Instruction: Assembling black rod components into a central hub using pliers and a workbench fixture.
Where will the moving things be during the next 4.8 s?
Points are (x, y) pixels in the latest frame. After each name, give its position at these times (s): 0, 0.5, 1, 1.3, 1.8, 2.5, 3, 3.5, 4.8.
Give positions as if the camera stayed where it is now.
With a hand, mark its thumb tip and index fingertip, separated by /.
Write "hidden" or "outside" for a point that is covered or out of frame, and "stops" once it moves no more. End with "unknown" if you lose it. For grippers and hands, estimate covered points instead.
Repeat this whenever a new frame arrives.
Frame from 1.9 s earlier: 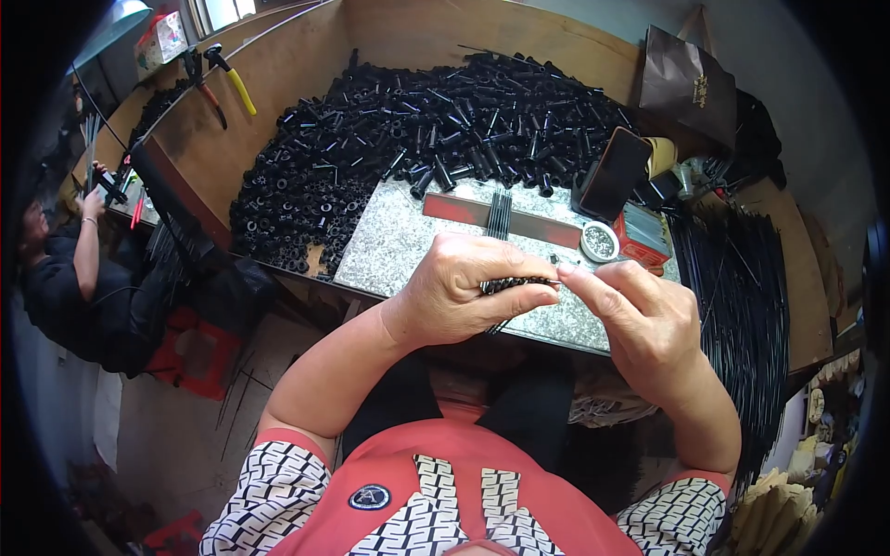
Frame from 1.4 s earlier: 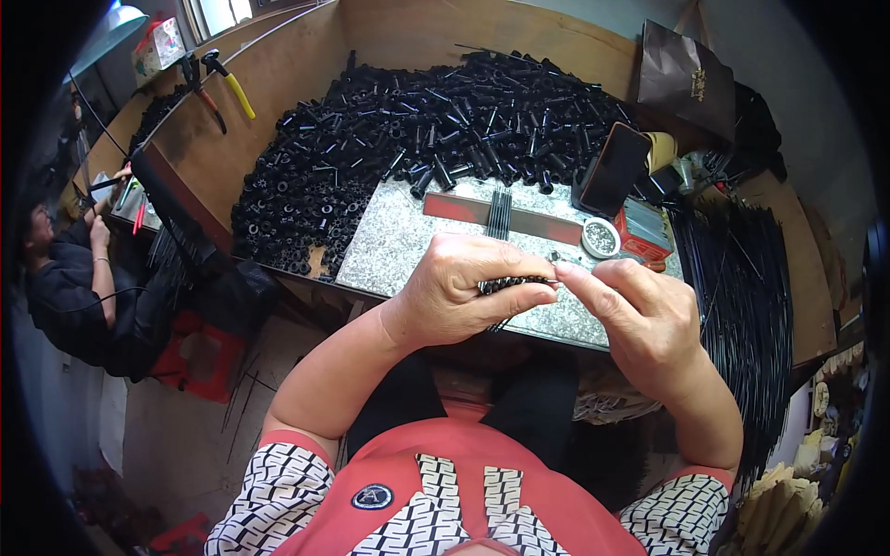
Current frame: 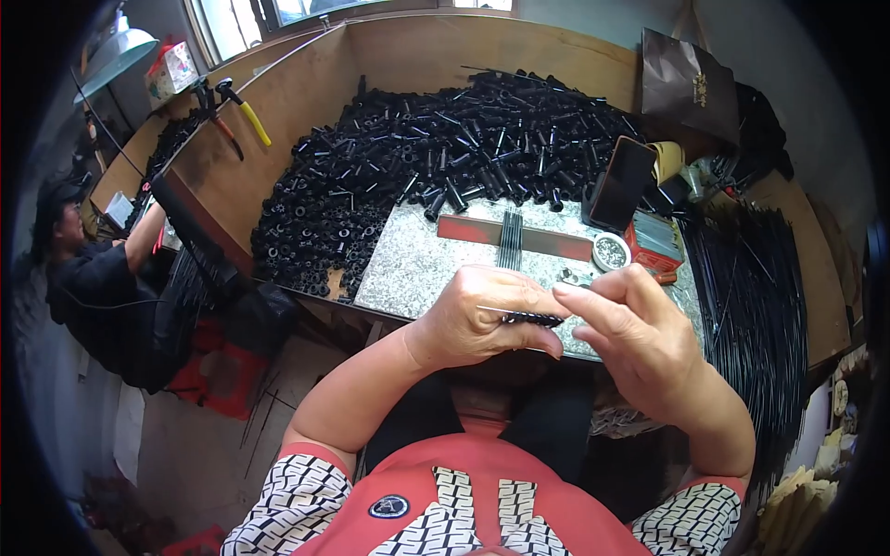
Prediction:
bundle of black umbrella ribs: (512, 285) (499, 283) (589, 274) (626, 235) (443, 278) (576, 283) (546, 322) (555, 313) (522, 334)
left hand: (557, 355)/(557, 318) (539, 376)/(550, 318) (524, 350)/(538, 294) (574, 312)/(579, 282) (456, 268)/(468, 272) (531, 365)/(545, 359) (535, 409)/(541, 399) (521, 349)/(523, 334) (426, 207)/(425, 191)
right hand: (588, 334)/(560, 291) (548, 341)/(537, 314) (652, 191)/(633, 176) (685, 97)/(664, 69) (472, 383)/(456, 368) (625, 238)/(585, 255) (506, 346)/(507, 348) (495, 378)/(485, 360) (509, 328)/(508, 338)

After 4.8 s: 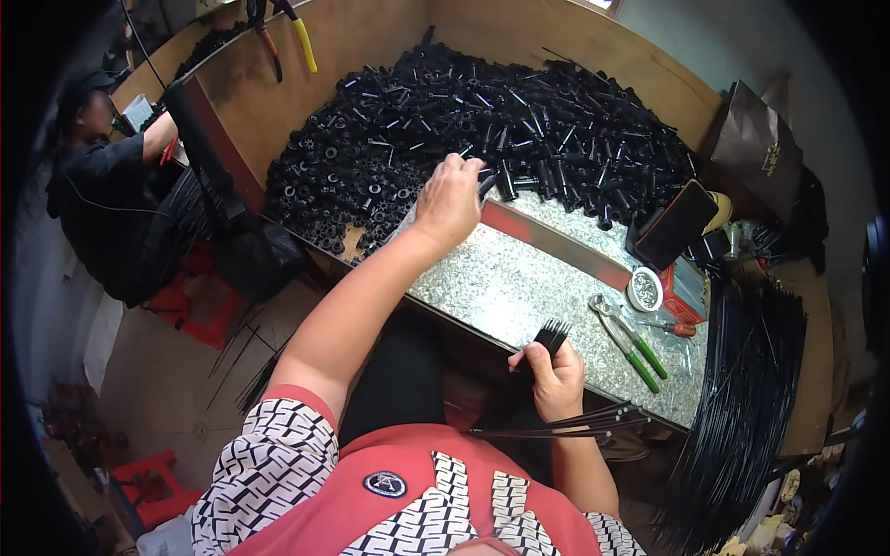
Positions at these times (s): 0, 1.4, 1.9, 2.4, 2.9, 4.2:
bundle of black umbrella ribs: (542, 350) (537, 342) (536, 342) (532, 340) (533, 340) (507, 372)
small black plastic hub: hidden (525, 253) (522, 284) (525, 298) (532, 302) (524, 305)
left hand: (475, 186)/(478, 168) (528, 260)/(526, 237) (517, 279)/(531, 258) (517, 293)/(534, 270) (518, 309)/(537, 295) (510, 319)/(524, 309)
right hand: (531, 342)/(525, 350) (522, 340)/(514, 350) (526, 338)/(512, 347) (522, 338)/(510, 344) (520, 339)/(512, 337) (508, 344)/(505, 355)

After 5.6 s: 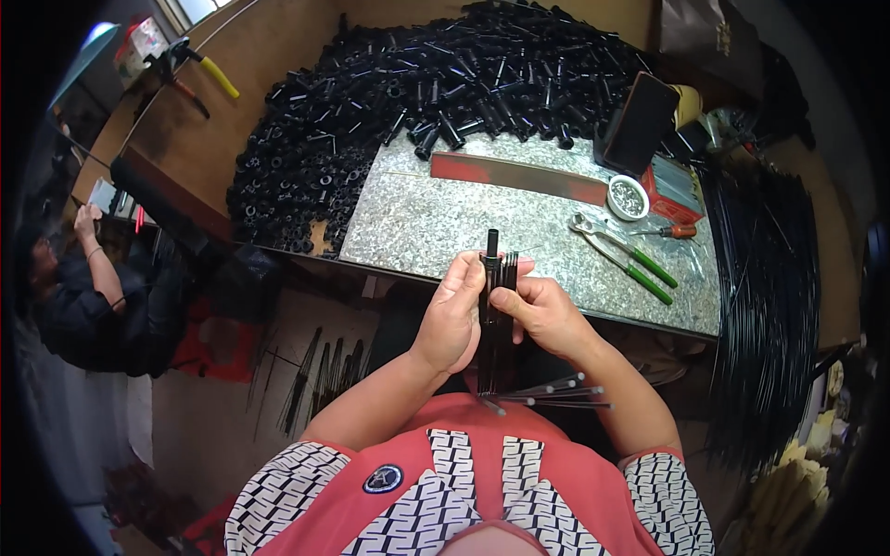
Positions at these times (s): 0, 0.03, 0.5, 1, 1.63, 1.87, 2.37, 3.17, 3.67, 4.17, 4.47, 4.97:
bundle of black umbrella ribs: (495, 322) (496, 322) (499, 305) (497, 304) (507, 308) (506, 304) (508, 304) (513, 304) (515, 302) (509, 299) (530, 300) (528, 294)
small black plastic hub: (492, 249) (494, 248) (508, 241) (503, 239) (516, 241) (513, 246) (514, 243) (516, 253) (519, 256) hidden hidden hidden
long black plastic runner sleeve: hidden hidden hidden hidden (537, 205) (523, 211) (534, 193) (519, 217) (523, 221) (515, 222) (531, 226) (537, 221)
left hand: (474, 259)/(498, 256) (475, 259)/(500, 256) (487, 254)/(511, 250) (485, 251)/(522, 243) (498, 257)/(532, 247) (498, 255)/(531, 244) (498, 256)/(530, 242) (504, 261)/(537, 258) (507, 260)/(543, 268) (499, 251)/(532, 253) (523, 257)/(544, 232) (522, 254)/(542, 224)
right hand: (489, 293)/(497, 318) (491, 293)/(498, 318) (567, 218)/(570, 214) (562, 136)/(560, 122) (551, 201)/(518, 164) (544, 210)/(516, 185) (541, 177)/(538, 178) (511, 208)/(515, 200) (517, 215)/(519, 203) (512, 206)/(507, 189) (521, 272)/(516, 244) (524, 271)/(515, 243)

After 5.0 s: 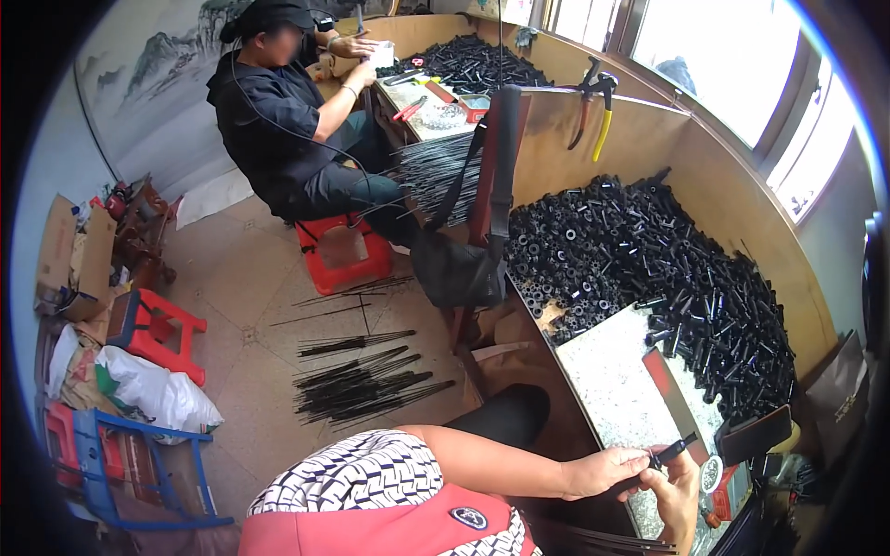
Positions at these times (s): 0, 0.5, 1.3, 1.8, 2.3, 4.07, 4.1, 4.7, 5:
bundle of black umbrella ribs: (626, 485) (611, 496) (588, 484) (593, 487) (595, 484) (604, 394) stops
long black plastic runner sleeve: (673, 450) (666, 454) (644, 421) (646, 429) (649, 427) (635, 380) (634, 380) (625, 391) (626, 394)
left hand: (648, 461)/(666, 452) (643, 459)/(655, 472) (620, 435)/(632, 437) (628, 442)/(639, 444) (630, 441)/(637, 440) (622, 414)/(625, 394) (621, 414)/(624, 394) (611, 416)/(622, 395) (609, 420)/(625, 403)
right hand: (644, 472)/(652, 452) (636, 474)/(656, 447) (619, 459)/(601, 468) (633, 462)/(606, 468) (629, 462)/(609, 474) (608, 423)/(605, 435) (605, 423)/(603, 434) (595, 428)/(600, 425) (592, 428)/(594, 424)

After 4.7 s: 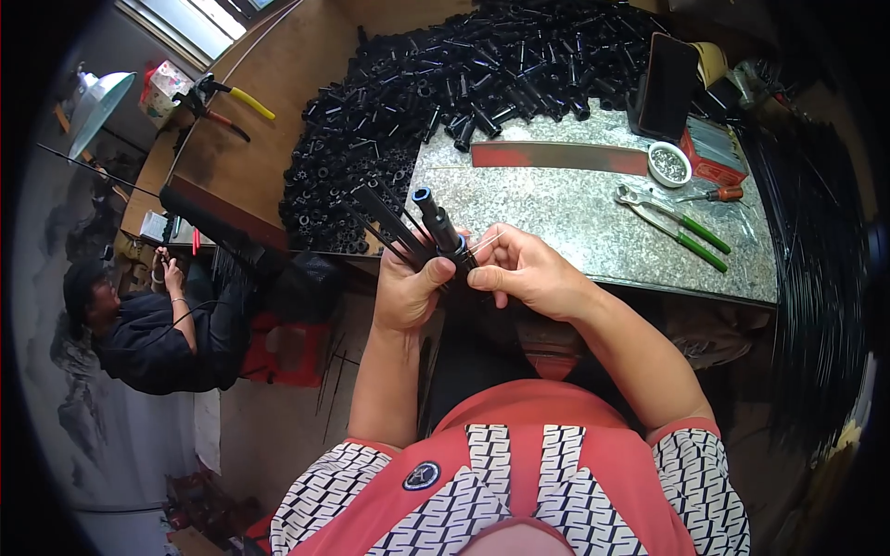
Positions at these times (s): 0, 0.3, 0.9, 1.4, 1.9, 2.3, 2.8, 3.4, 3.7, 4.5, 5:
bundle of black umbrella ribs: (424, 254) (429, 252) (414, 254) (398, 253) (396, 263) (399, 265) (409, 265) (431, 272) (431, 281) (433, 276) (437, 277)
long black plastic runner sleeve: (438, 224) (445, 225) (408, 224) (394, 234) (399, 247) (398, 253) (409, 249) (432, 257) (439, 272) (439, 265) (444, 265)
green-handled pliers: (672, 224) (672, 224) (672, 224) (672, 224) (672, 224) (672, 224) (672, 224) (660, 215) (628, 218) (581, 265) (563, 272)
left hand: (448, 258)/(449, 226) (452, 263)/(464, 226) (464, 248)/(407, 218) (429, 252)/(406, 231) (438, 260)/(416, 247) (434, 263)/(412, 242) (464, 266)/(453, 266) (487, 268)/(475, 271) (492, 280)/(478, 284) (511, 299)/(468, 244) (515, 304)/(471, 247)
right hand: (469, 273)/(478, 262) (469, 275)/(479, 265) (445, 261)/(455, 268) (441, 272)/(444, 277) (442, 278)/(444, 282) (439, 283)/(442, 275) (663, 233)/(675, 218) (683, 241)/(693, 233) (640, 271)/(653, 268) (612, 259)/(613, 223) (605, 267)/(614, 241)

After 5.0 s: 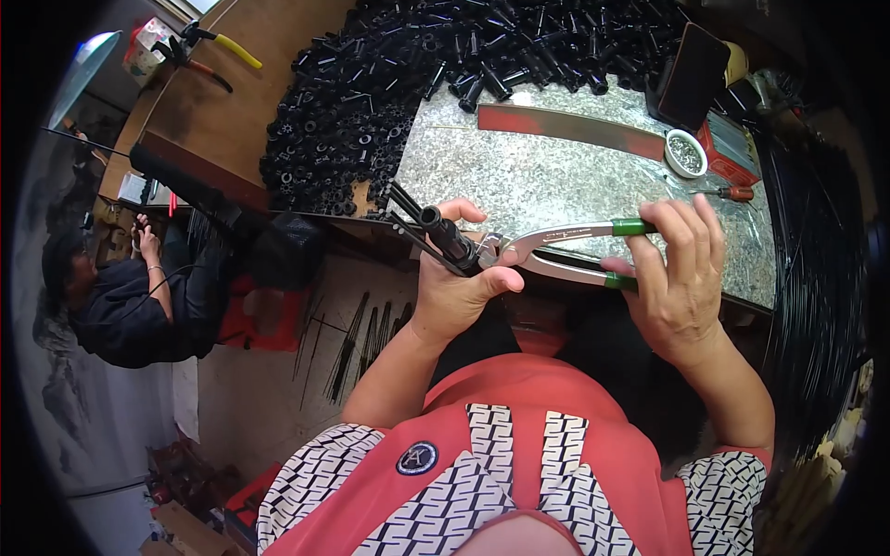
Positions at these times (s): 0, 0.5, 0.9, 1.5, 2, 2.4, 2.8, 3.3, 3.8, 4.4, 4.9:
bundle of black umbrella ribs: (438, 247) (435, 263) (450, 261) (463, 267) (460, 255) (489, 270) (457, 258) (406, 239) (427, 264) (443, 280) (423, 246)
long black plastic runner sleeve: (446, 235) (449, 256) (467, 255) (483, 264) (475, 250) (503, 267) (474, 255) (426, 239) (447, 263) (466, 279) (444, 245)
green-handled pliers: (577, 253) (551, 303) (550, 313) (566, 309) (572, 307) (577, 309) (569, 308) (593, 265) (555, 314) (550, 320) (562, 294)
left hand: (525, 285)/(477, 216) (472, 327)/(496, 245) (519, 319)/(514, 270) (525, 335)/(520, 242) (505, 332)/(518, 239) (540, 341)/(523, 260) (519, 307)/(500, 259) (430, 289)/(471, 245) (488, 331)/(471, 249) (509, 339)/(478, 265) (459, 296)/(477, 250)
right hand: (622, 253)/(636, 228) (599, 342)/(594, 298) (586, 368)/(578, 315) (594, 345)/(592, 326) (608, 338)/(616, 298) (642, 325)/(643, 282) (595, 345)/(603, 310) (611, 320)/(630, 309) (587, 363)/(599, 346) (590, 371)/(600, 351) (598, 346)/(623, 330)

